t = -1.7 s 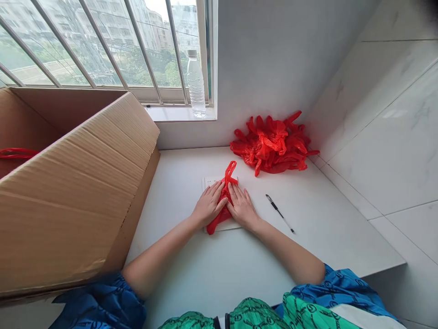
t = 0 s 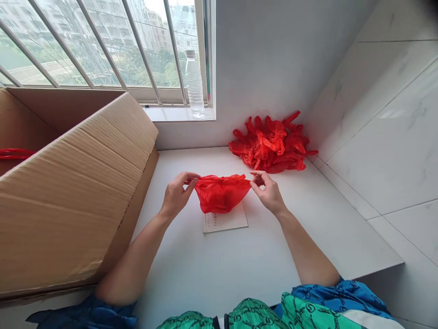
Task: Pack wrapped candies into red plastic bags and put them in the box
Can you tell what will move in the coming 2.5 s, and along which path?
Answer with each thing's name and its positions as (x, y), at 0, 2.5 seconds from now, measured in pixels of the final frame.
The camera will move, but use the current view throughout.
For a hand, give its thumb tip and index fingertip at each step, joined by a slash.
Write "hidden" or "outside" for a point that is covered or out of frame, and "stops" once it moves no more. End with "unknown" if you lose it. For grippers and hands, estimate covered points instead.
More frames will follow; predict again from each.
left hand: (199, 182)/(202, 181) (209, 208)/(204, 199)

